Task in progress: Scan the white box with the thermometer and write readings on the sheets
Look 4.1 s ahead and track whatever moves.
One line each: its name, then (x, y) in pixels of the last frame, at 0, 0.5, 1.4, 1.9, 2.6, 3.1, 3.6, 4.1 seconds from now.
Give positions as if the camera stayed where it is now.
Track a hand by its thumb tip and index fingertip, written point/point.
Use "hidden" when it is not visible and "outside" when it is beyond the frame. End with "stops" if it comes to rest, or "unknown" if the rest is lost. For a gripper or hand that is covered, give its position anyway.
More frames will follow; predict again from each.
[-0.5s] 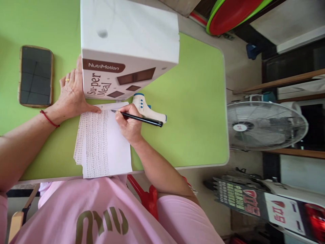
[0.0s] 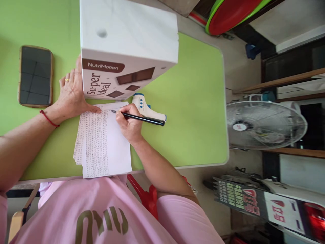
black pen: (138, 117) (138, 118) (141, 117) (141, 117) (139, 117) (126, 138) (102, 132) (102, 132)
white and blue infrared thermometer: (147, 110) (147, 110) (147, 110) (147, 110) (147, 110) (147, 110) (147, 111) (148, 103)
white NutriMotion Super Meal box: (125, 54) (125, 54) (125, 54) (125, 54) (125, 54) (125, 54) (125, 51) (112, 51)
left hand: (104, 114)/(94, 72) (105, 114)/(94, 71) (104, 114)/(94, 69) (106, 116)/(91, 75) (106, 115)/(89, 74) (104, 112)/(91, 74) (100, 95)/(89, 65) (96, 86)/(93, 69)
right hand: (118, 111)/(120, 115) (118, 111)/(121, 115) (120, 111)/(123, 115) (121, 112)/(123, 116) (120, 111)/(122, 115) (126, 119)/(120, 121) (148, 119)/(147, 104) (137, 118)/(131, 105)

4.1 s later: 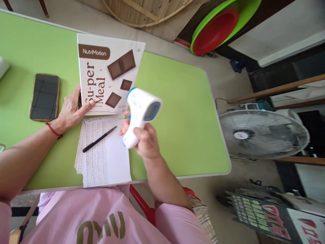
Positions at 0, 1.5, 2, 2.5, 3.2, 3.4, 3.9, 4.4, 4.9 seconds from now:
black pen: (100, 139) (100, 139) (100, 139) (100, 139) (125, 119) (138, 131) (132, 131) stops
white and blue infrared thermometer: (139, 115) (113, 123) (136, 111) (142, 117) (143, 120) stops
left hand: (96, 102)/(94, 89) (95, 104)/(95, 98) (96, 109)/(88, 84) unknown
right hand: (131, 128)/(126, 117) (106, 136)/(107, 132) (125, 129)/(129, 114) (142, 125)/(143, 112) (116, 130)/(116, 130) (118, 126)/(119, 125) (115, 124)/(115, 128) stops

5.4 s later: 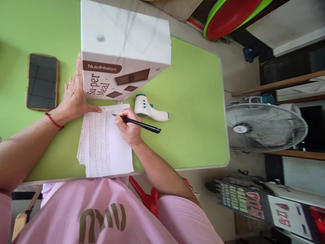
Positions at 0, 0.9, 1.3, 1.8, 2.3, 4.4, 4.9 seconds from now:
black pen: (137, 123) (140, 122) (139, 122) (138, 123) (139, 122) (122, 143) (122, 143)
white and blue infrared thermometer: (149, 111) (149, 111) (149, 111) (149, 111) (149, 111) (144, 107) (125, 116)
white NutriMotion Super Meal box: (122, 58) (122, 58) (122, 58) (122, 58) (122, 58) (117, 53) (122, 56)
left hand: (103, 116)/(94, 77) (106, 115)/(94, 75) (107, 114)/(94, 71) (105, 116)/(95, 78) (105, 116)/(96, 77) (97, 91)/(87, 62) (98, 92)/(95, 82)
right hand: (117, 116)/(119, 120) (121, 115)/(122, 119) (119, 115)/(120, 119) (119, 116)/(120, 120) (120, 115)/(122, 119) (147, 117)/(148, 106) (115, 128)/(118, 124)

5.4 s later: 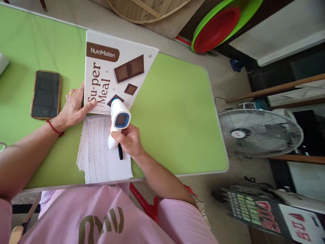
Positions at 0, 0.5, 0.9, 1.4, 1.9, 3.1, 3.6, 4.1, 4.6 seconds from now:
black pen: (119, 147) (119, 147) (119, 147) (119, 147) (119, 147) (135, 135) (134, 131) stops
white and blue infrared thermometer: (118, 122) (117, 122) (117, 122) (143, 115) (140, 121) (143, 123) stops
white NutriMotion Super Meal box: (116, 73) (116, 72) (116, 73) (118, 74) (118, 81) (122, 80) stops
left hand: (98, 102)/(96, 92) (98, 102)/(95, 93) (98, 103)/(95, 90) (101, 109)/(91, 84) (102, 113)/(94, 91) (104, 113)/(94, 92) (101, 117)/(94, 89) (100, 118)/(93, 86) (104, 118)/(94, 88)
right hand: (110, 132)/(112, 131) (110, 133)/(111, 130) (110, 133)/(112, 131) (134, 133)/(134, 121) (141, 128)/(140, 114) (117, 126)/(115, 125) (116, 123)/(117, 127) stops

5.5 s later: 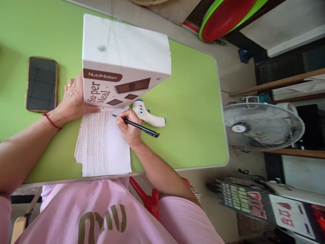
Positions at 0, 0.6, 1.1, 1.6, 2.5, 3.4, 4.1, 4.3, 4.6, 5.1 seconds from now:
black pen: (136, 125) (138, 126) (139, 126) (136, 125) (102, 140) stops
white and blue infrared thermometer: (146, 116) (146, 116) (146, 116) (146, 116) (146, 116) (136, 112) (120, 110) stops
white NutriMotion Super Meal box: (124, 66) (124, 66) (124, 66) (124, 66) (124, 59) (113, 53) stops
left hand: (104, 111)/(94, 78) (103, 111)/(93, 75) (103, 110)/(93, 78) (106, 110)/(91, 81) (100, 102)/(92, 76) (95, 91)/(94, 77) stops
right hand: (118, 116)/(119, 120) (120, 116)/(122, 120) (121, 117)/(123, 121) (119, 116)/(121, 121) (125, 126)/(115, 125) (125, 128)/(123, 125) (113, 121)/(113, 121) stops

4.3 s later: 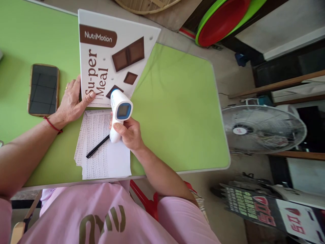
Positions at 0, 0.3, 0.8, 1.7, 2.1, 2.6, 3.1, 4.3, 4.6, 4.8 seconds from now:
black pen: (102, 142) (102, 142) (102, 142) (102, 142) (102, 142) (102, 142) (138, 129) (132, 126) stops
white and blue infrared thermometer: (119, 114) (119, 114) (119, 114) (145, 109) (143, 112) (147, 115) stops
white NutriMotion Super Meal box: (113, 60) (114, 60) (114, 60) (117, 60) (120, 62) (122, 69) stops
left hand: (95, 96)/(95, 81) (95, 96)/(96, 82) (96, 96)/(95, 82) (98, 99)/(95, 81) (99, 100)/(94, 81) (102, 117)/(93, 82) (103, 116)/(93, 83) (99, 118)/(95, 82) stops
right hand: (112, 125)/(112, 124) (113, 125)/(112, 124) (111, 125)/(111, 123) (137, 129)/(140, 110) (142, 121)/(143, 108) (110, 134)/(108, 135) (119, 121)/(119, 119) (113, 120)/(116, 124) stops

